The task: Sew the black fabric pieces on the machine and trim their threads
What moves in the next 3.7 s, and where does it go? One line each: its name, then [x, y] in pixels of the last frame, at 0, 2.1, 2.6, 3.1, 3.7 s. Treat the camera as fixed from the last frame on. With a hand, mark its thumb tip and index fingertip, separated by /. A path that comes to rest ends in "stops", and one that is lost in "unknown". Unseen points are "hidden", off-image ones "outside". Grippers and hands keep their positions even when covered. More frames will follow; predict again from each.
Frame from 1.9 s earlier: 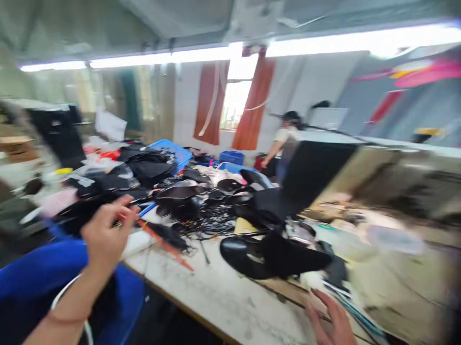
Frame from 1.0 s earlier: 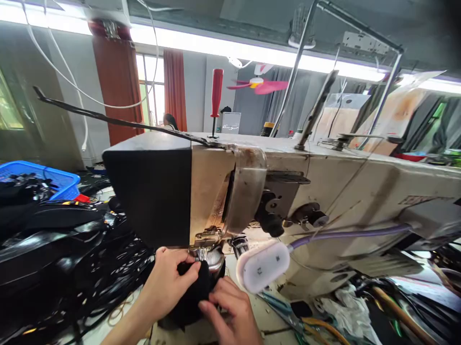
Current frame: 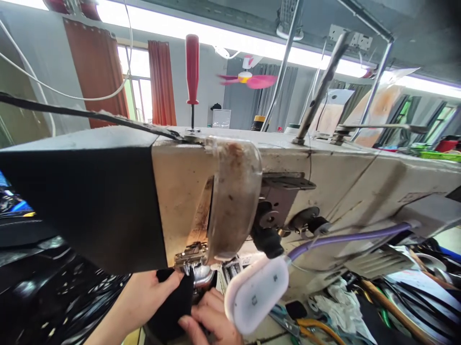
black fabric piece: [171, 309] [182, 303] [186, 301] [178, 310] [179, 306]
right hand: [184, 319]/[180, 317] [216, 254]/[210, 257] [220, 259]/[213, 252] [214, 263]/[203, 256] [205, 291]/[190, 284]

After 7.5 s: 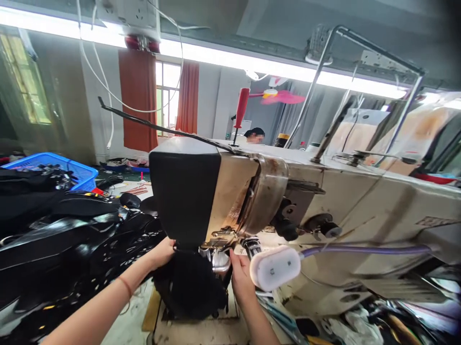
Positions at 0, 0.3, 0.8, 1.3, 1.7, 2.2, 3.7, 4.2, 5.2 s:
left hand: [187, 245]/[186, 249] [157, 274]/[161, 267] [159, 278]/[169, 278] [181, 254]/[185, 253] [183, 258]/[186, 256] [152, 285]/[161, 270] [199, 259]/[195, 250] [205, 258]/[202, 250] [210, 263]/[213, 255]
right hand: [233, 248]/[229, 259] [230, 248]/[228, 262] [230, 257]/[230, 250] [218, 278]/[207, 269] [226, 255]/[226, 248] [226, 256]/[226, 249] [215, 284]/[208, 268] [221, 282]/[211, 270] [224, 283]/[218, 267]

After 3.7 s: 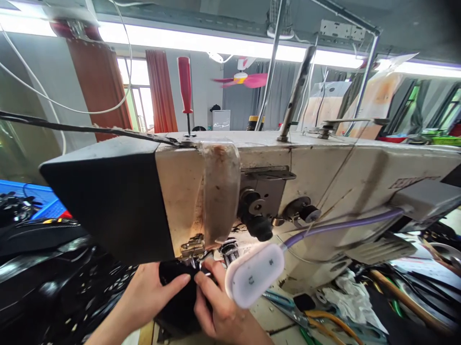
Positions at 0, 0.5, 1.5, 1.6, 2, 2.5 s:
left hand: [185, 270]/[181, 259] [191, 267]/[188, 258] [195, 273]/[200, 261] [194, 273]/[200, 261] [193, 275]/[199, 259] [194, 269]/[197, 268]
right hand: [204, 294]/[195, 278] [209, 291]/[197, 281] [213, 290]/[205, 275] [212, 291]/[204, 275] [203, 294]/[202, 275] [203, 295]/[205, 275]

